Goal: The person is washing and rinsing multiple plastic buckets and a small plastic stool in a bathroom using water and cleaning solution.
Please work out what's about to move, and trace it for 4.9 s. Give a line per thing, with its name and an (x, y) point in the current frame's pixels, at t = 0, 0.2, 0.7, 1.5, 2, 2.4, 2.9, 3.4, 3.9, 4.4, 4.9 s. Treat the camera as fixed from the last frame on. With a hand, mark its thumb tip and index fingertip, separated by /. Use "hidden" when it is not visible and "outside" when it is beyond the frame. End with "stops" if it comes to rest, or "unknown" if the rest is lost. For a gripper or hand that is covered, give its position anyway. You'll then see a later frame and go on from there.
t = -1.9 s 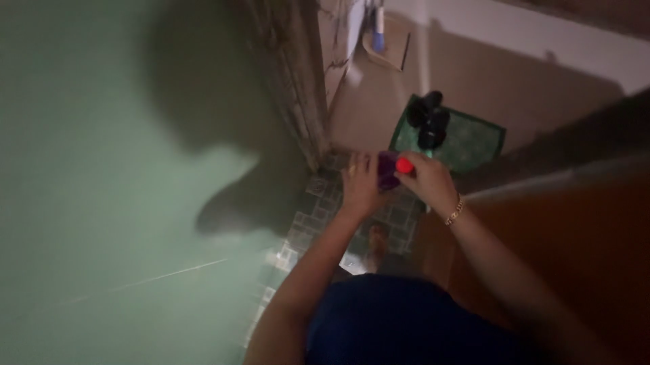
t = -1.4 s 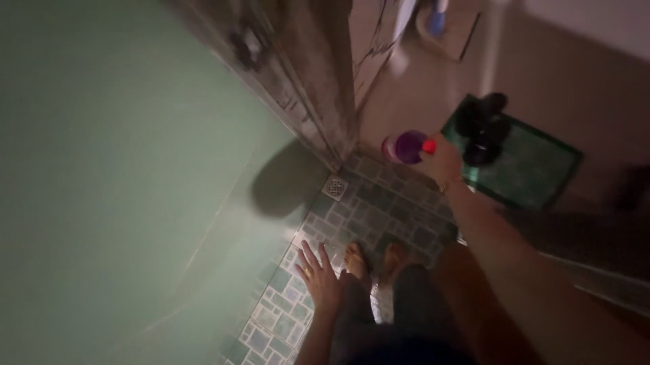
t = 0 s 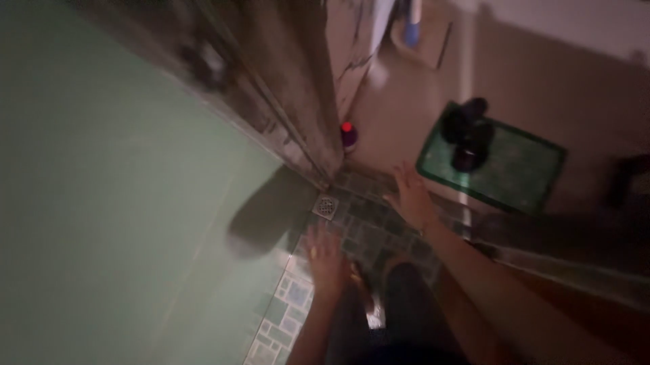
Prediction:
orange-brown door: (579, 319) (579, 319) (579, 319) (579, 319) outside outside (605, 336) (500, 220) (479, 217) (466, 299) (466, 299)
left hand: (347, 256)/(335, 229) (369, 220)/(356, 186) (427, 261)/(420, 215) outside outside outside outside (437, 350)/(432, 348) (420, 315)/(417, 318) outside outside
right hand: (386, 195)/(396, 165) (392, 200)/(409, 166) (444, 257)/(496, 230) outside outside outside outside outside outside outside outside

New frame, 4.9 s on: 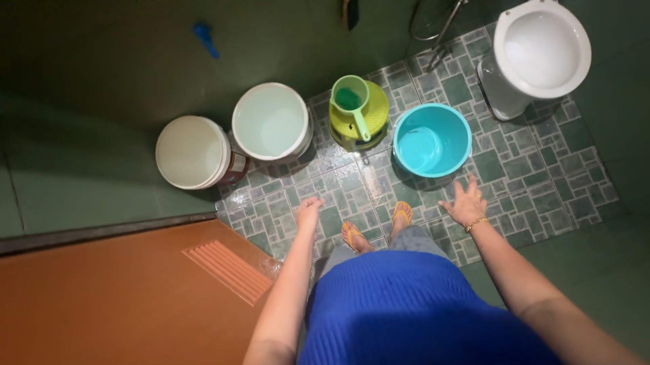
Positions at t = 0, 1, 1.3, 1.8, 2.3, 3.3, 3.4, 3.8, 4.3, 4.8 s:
turquoise plastic bucket: (432, 140) (432, 140) (422, 130) (434, 126) (381, 137) (311, 168) (314, 165) (320, 153) (322, 124) (327, 116)
lime green plastic stool: (360, 115) (360, 115) (360, 115) (360, 115) (360, 115) (345, 99) (346, 97) (358, 95) (400, 96) (383, 95)
light green water dipper: (349, 96) (349, 96) (349, 96) (349, 96) (349, 96) (349, 96) (349, 96) (349, 96) (349, 96) (392, 81)
left hand: (321, 200)/(315, 197) (378, 146)/(365, 130) (380, 142)/(366, 127) (377, 140)/(356, 135) (346, 150)/(331, 156) (290, 196)/(283, 193) (292, 193)/(287, 190) (300, 181)/(293, 178) (302, 151)/(295, 148) (308, 141)/(299, 139)
right hand: (438, 205)/(453, 180) (434, 168)/(450, 167) (433, 158)/(430, 164) (451, 150)/(454, 152) (424, 150)/(423, 152) (367, 97)/(376, 97) (365, 93)/(374, 95) (373, 89)/(378, 90) (422, 96)/(421, 97) (396, 99)/(395, 99)

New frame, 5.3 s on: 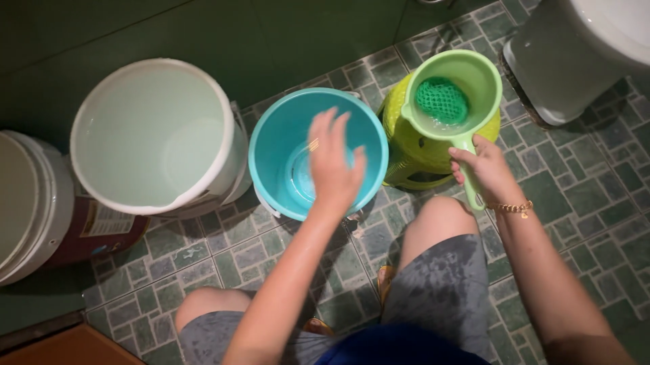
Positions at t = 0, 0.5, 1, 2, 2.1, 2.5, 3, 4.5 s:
turquoise plastic bucket: (310, 154) (310, 154) (310, 160) (317, 198) (313, 203) (316, 208) (316, 206) (305, 187)
light green water dipper: (454, 95) (459, 115) stops
green mesh scrubber: (442, 100) (442, 100) (469, 65) (316, 162) (313, 169) (313, 174) (317, 175) (303, 163)
left hand: (353, 153)/(340, 119) (283, 188)/(242, 164) (275, 204)/(248, 178) (299, 199)/(296, 198) (301, 196)/(300, 195) (303, 197)/(294, 192) (300, 186)/(299, 186) (254, 187)/(251, 204)
right hand: (452, 151)/(456, 147) (459, 114)/(465, 93) (468, 81)/(472, 53) (342, 182)/(340, 156) (340, 189)/(338, 164) (338, 199)/(333, 174) (342, 200)/(338, 176) (334, 172)/(334, 151)

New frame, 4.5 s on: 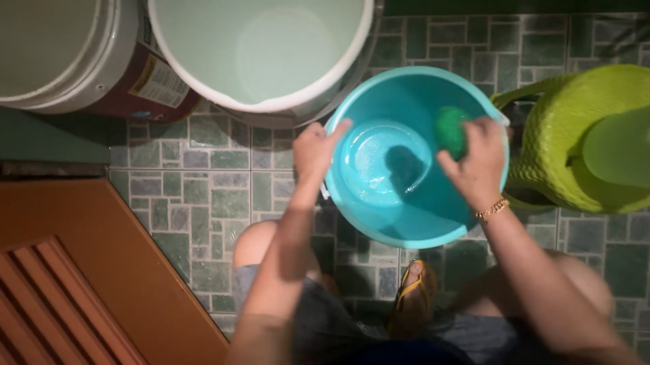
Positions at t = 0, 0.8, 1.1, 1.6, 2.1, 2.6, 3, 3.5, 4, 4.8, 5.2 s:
turquoise plastic bucket: (414, 157) (426, 153) (434, 148) (430, 146) (431, 146) (431, 146) (434, 138) (435, 137) (432, 134) (445, 144) (440, 145)
green mesh scrubber: (452, 132) (389, 196) (394, 143) (402, 145) (424, 186) (399, 186) (418, 115) (403, 116) (372, 174) (376, 151) (496, 93)
left hand: (339, 122)/(324, 142) (346, 128)/(329, 132) (350, 127)/(332, 131) (348, 126)/(330, 132) (347, 126)/(330, 132) (348, 127)/(331, 130) (350, 127)/(333, 132) (351, 127)/(333, 132) (351, 123)/(335, 127) (371, 115)/(348, 130) (364, 144)/(349, 136)
right hand: (446, 148)/(466, 123) (376, 195)/(375, 193) (391, 148)/(388, 140) (396, 154)/(391, 146) (408, 162)/(411, 159) (393, 192)/(392, 189) (413, 127)/(406, 116) (398, 133)/(396, 121) (367, 164)/(364, 167) (378, 156)/(378, 133) (486, 81)/(514, 89)

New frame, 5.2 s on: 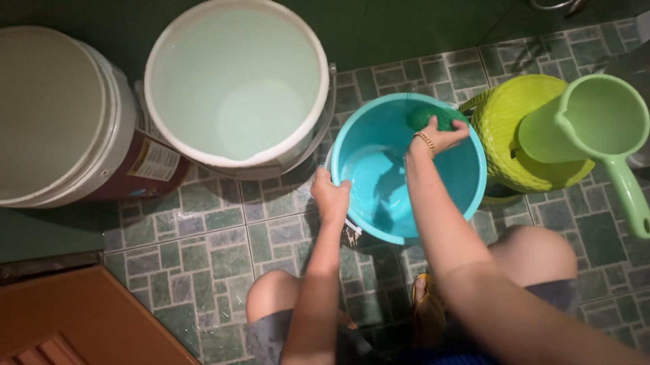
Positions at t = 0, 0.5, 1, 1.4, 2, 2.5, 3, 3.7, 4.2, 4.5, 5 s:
turquoise plastic bucket: (406, 168) (416, 175) (421, 161) (410, 160) (403, 161) (404, 162) (401, 148) (395, 146) (396, 144) (387, 153) (387, 153)
light green water dipper: (587, 120) (587, 120) (587, 120) (587, 120) (587, 120) (587, 120) (578, 94) (501, 79) (462, 88) (413, 53) (220, 78)
green mesh scrubber: (436, 120) (422, 218) (450, 179) (415, 212) outside (579, 152) (550, 142) stops
left hand: (345, 182)/(331, 178) (349, 175)/(337, 176) (355, 173)/(343, 176) (347, 174)/(335, 178) (337, 174)/(327, 182) (338, 173)/(327, 183) (336, 168)/(327, 179) (333, 161)/(324, 171) (334, 153)/(325, 168) (305, 181)/(315, 187) (254, 209)/(259, 199)
right hand: (426, 113)/(448, 114) (416, 197)/(413, 188) (435, 194)/(432, 185) (422, 215)/(399, 204) outside (575, 146)/(585, 131) (550, 144)/(535, 143) (492, 161)/(504, 145) (468, 155)/(476, 135) (427, 119)/(426, 112) (275, 118)/(268, 98)

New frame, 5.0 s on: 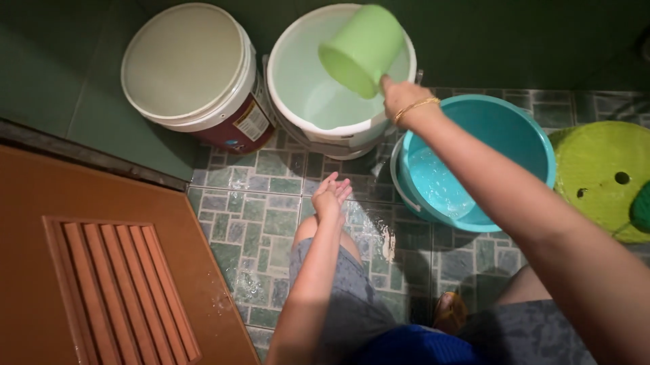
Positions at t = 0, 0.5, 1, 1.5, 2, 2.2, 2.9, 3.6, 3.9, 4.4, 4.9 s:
light green water dipper: (363, 51) (410, 29) (555, 80) outside outside hidden hidden outside hidden outside hidden
left hand: (333, 179)/(338, 172) (342, 177)/(348, 172) (382, 165)/(386, 158) (459, 118)/(456, 114) unknown
right hand: (387, 100)/(386, 81) (427, 89)/(424, 73) (553, 167)/(564, 137) (628, 162)/outside outside outside (396, 64)/(389, 59) (338, 55)/(356, 36) (305, 84)/(336, 77) (403, 87)/(412, 73) (618, 84)/(585, 85)

